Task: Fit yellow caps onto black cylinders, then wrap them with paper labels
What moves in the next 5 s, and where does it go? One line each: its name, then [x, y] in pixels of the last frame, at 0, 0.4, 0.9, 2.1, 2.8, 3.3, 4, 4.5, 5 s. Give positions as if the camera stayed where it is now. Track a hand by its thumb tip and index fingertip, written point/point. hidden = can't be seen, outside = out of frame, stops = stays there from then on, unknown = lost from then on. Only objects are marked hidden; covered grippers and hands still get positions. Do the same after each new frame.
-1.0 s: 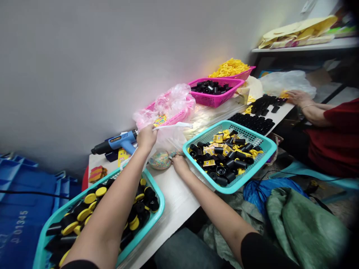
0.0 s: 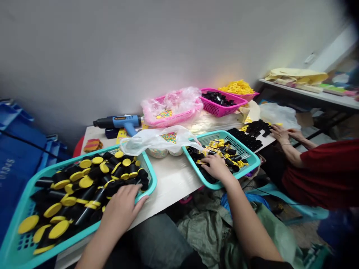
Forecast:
yellow printed label sleeve: hidden [188, 167] [137, 201] [110, 211] [112, 215] [118, 210] [111, 220] [120, 222] [119, 229]
black cylinder with yellow cap: hidden hidden hidden hidden [127, 206] [131, 206] [121, 215] [125, 220] [122, 228]
left hand: [146, 194]/[145, 188] [159, 206]/[159, 208] [133, 206]/[126, 198] [104, 214]/[105, 209] [103, 216]/[106, 209] [110, 216]/[112, 208] [123, 222]/[122, 210] [136, 228]/[134, 211] [132, 241]/[134, 219]
right hand: [204, 163]/[203, 162] [191, 167]/[189, 164] [140, 204]/[145, 186] [120, 187]/[118, 178] [128, 204]/[128, 202] [133, 199]/[134, 201] [125, 228]/[124, 206] [139, 214]/[123, 206] [133, 232]/[127, 210]

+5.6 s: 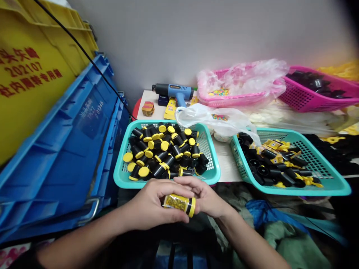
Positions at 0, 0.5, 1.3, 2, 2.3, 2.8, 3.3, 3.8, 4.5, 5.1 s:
yellow printed label sleeve: [177, 203] [181, 197] [173, 183] hidden hidden hidden hidden hidden hidden hidden
black cylinder with yellow cap: [179, 203] [184, 198] [176, 184] hidden hidden hidden hidden hidden hidden hidden
bunch of yellow label sleeves: [274, 149] [274, 149] [274, 149] [274, 149] [274, 149] [274, 149] [274, 149] [266, 147] [242, 131] [147, 162]
left hand: [189, 217]/[194, 197] [191, 207]/[197, 191] [184, 193]/[187, 180] [169, 155]/[176, 150] [169, 150]/[170, 144] [172, 154]/[171, 147] [171, 165]/[174, 159] [181, 171]/[184, 163] [162, 151]/[164, 146] [149, 152]/[150, 144]
right hand: [190, 213]/[173, 180] [194, 209]/[182, 175] [182, 190]/[170, 166] [234, 106]/[232, 109] [281, 135]/[277, 137] [267, 143]/[267, 144] unknown

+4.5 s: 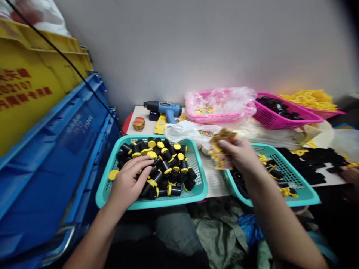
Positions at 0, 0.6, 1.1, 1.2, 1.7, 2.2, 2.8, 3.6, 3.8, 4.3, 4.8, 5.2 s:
bunch of yellow label sleeves: [222, 149] [136, 181] [137, 176] stops
yellow printed label sleeve: hidden hidden [137, 180] [138, 179] [146, 178] [153, 185] [156, 187] [149, 193] [153, 191] [161, 203] [161, 202] [187, 187]
black cylinder with yellow cap: hidden hidden hidden [168, 160] [167, 176] [164, 183] [168, 186] [165, 194] [164, 192] [165, 204] [164, 203] [188, 187]
left hand: [149, 169]/[152, 163] [136, 170]/[138, 162] [131, 174]/[132, 171] [134, 175]/[135, 170] [139, 177]/[141, 173] [154, 181]/[156, 177] [159, 182]/[161, 178] [159, 190]/[160, 186] [162, 194]/[164, 185] [173, 206]/[171, 196] [172, 211]/[177, 197] [140, 177]/[143, 172]
right hand: [216, 144]/[214, 142] [150, 163]/[153, 153] [169, 160]/[171, 154] [166, 158]/[169, 153] [165, 183]/[165, 169] [170, 191]/[166, 176] [174, 192]/[170, 178] [170, 200]/[166, 186] [169, 199]/[165, 185] [179, 204]/[161, 182] [173, 212]/[169, 185] [185, 170]/[187, 166]

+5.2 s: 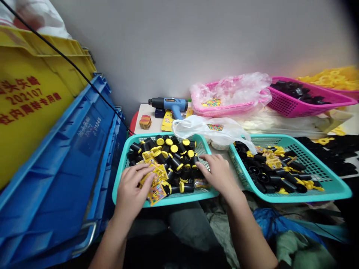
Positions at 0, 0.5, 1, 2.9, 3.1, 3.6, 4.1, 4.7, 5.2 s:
yellow printed label sleeve: hidden hidden hidden [178, 197] [181, 195] [173, 182] [178, 180] [176, 191] [201, 161]
black cylinder with yellow cap: hidden [202, 164] [200, 177] [198, 198] [196, 196] [191, 177] [188, 177] [179, 190] [202, 161]
left hand: [153, 176]/[156, 171] [147, 155]/[146, 157] [149, 158]/[143, 149] [192, 212]/[174, 194] [186, 195]/[175, 175] [167, 178]/[168, 174] [178, 179]/[177, 173] [187, 195]/[184, 185] [153, 171]/[157, 166]
right hand: [198, 166]/[199, 162] [202, 166]/[200, 159] [195, 173]/[191, 178] [185, 210]/[186, 205] [186, 189]/[189, 201] [198, 178]/[192, 169] [189, 183]/[189, 169] [187, 182]/[178, 176] [193, 159]/[193, 153]

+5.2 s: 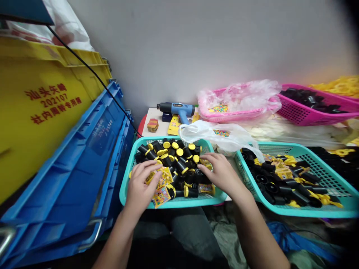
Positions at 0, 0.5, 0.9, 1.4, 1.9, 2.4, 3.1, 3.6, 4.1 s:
yellow printed label sleeve: hidden hidden hidden [178, 182] [184, 184] [186, 184] [173, 187] [172, 184] [168, 184]
black cylinder with yellow cap: hidden [187, 149] [204, 182] [195, 194] [203, 191] [197, 192] [197, 183] [194, 190] [192, 182]
left hand: [159, 172]/[163, 168] [152, 178]/[151, 172] [146, 172]/[149, 171] [170, 191]/[173, 197] [185, 189]/[176, 169] [182, 187]/[176, 176] [169, 184]/[172, 180] [172, 183]/[171, 176] [166, 182]/[168, 178]
right hand: [198, 163]/[198, 157] [185, 152]/[181, 147] [205, 173]/[201, 179] [185, 185]/[185, 192] [206, 177]/[190, 176] [186, 186]/[192, 194] [198, 184]/[195, 175] [197, 180]/[190, 185] [197, 181]/[192, 174]

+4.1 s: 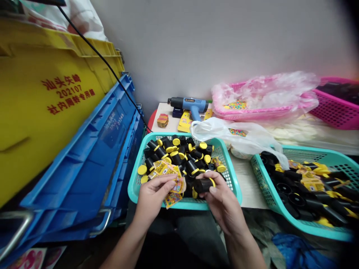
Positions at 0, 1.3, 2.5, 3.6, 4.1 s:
yellow printed label sleeve: [177, 185] [187, 204] hidden hidden hidden
black cylinder with yellow cap: [204, 185] [190, 204] [220, 196] hidden hidden
yellow printed label sleeve: hidden hidden [170, 176] [163, 162] [180, 176]
black cylinder with yellow cap: hidden hidden hidden [194, 164] [198, 188]
left hand: [176, 182]/[177, 178] [198, 214]/[200, 203] [162, 171]/[170, 176] [158, 161]/[157, 161] [171, 176]/[169, 164]
right hand: [210, 186]/[203, 176] [199, 208]/[191, 184] [182, 179]/[177, 174] [184, 162]/[185, 160] [184, 177]/[184, 185]

